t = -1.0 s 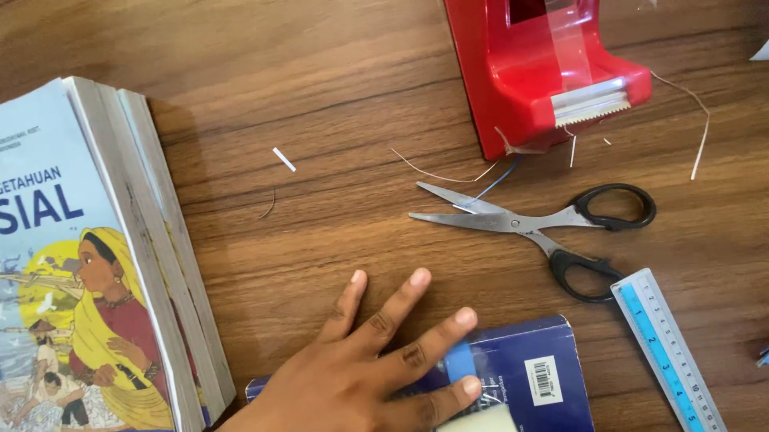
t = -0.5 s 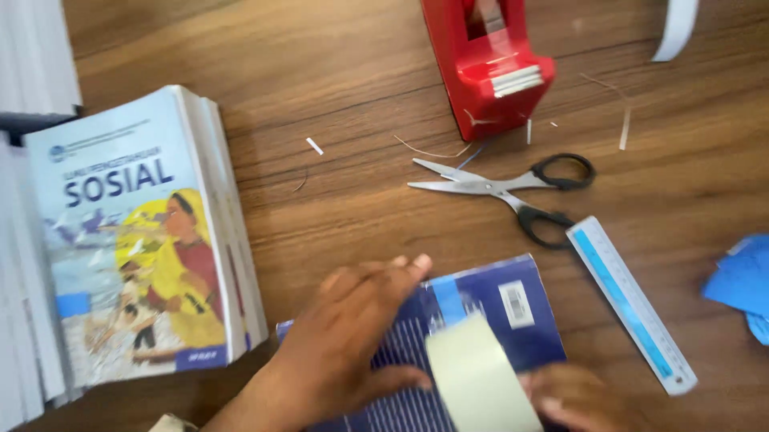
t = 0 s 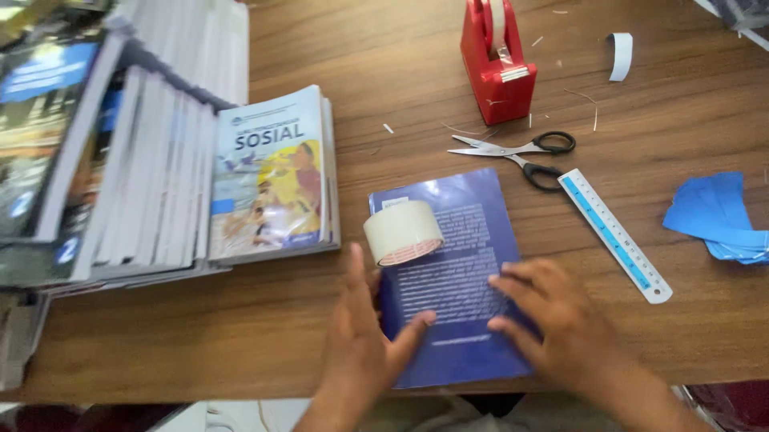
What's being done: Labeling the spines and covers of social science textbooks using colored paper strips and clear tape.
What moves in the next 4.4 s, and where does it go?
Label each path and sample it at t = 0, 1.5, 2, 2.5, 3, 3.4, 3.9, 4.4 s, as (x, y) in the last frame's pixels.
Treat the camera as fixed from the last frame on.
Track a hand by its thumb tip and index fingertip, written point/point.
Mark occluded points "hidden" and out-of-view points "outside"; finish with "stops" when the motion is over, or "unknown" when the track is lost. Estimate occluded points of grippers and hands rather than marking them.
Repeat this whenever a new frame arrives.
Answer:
social science textbook with purple back cover: (447, 278) (482, 251) (473, 239) (472, 236) stops
wide roll of clear tape: (402, 232) (426, 235) (425, 247) (424, 223) (421, 217) stops
black-handled scissors: (514, 154) (413, 367) (398, 329) (401, 330) (519, 307) (487, 276) (466, 266) (469, 266)
left hand: (433, 320)/(357, 250) (430, 266)/(419, 220) (420, 301)/(423, 210) (425, 250)/(425, 191) (418, 238)/(425, 183) (416, 227)/(424, 192) stops
right hand: (493, 323)/(491, 280) (431, 369)/(436, 319) (408, 358)/(425, 295) (412, 364)/(426, 289) (535, 356)/(549, 313) (506, 325)/(538, 288) (487, 312)/(516, 270) (492, 308)/(525, 275)

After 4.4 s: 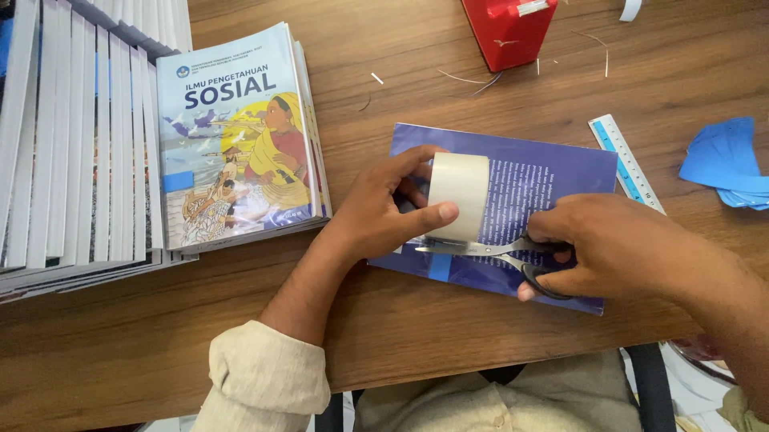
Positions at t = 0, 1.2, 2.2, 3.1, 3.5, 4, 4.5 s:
social science textbook with purple back cover: (499, 216) (499, 216) (510, 241) (513, 255) (514, 250) (707, 150) (661, 297)
wide roll of clear tape: (457, 197) (591, 101) stops
black-handled scissors: (499, 251) (633, 87) stops
left hand: (452, 211)/(453, 163) (594, 146)/(583, 50) (474, 291)/(423, 233) (463, 286)/(425, 232) (479, 305)/(423, 232) (507, 345)/(526, 311) (465, 353)/(466, 292)
right hand: (526, 297)/(562, 257) (642, 135)/(668, 93) (539, 241)/(568, 172) (456, 282)/(460, 206) (552, 280)/(576, 207) outside/(662, 190) outside/(661, 287)

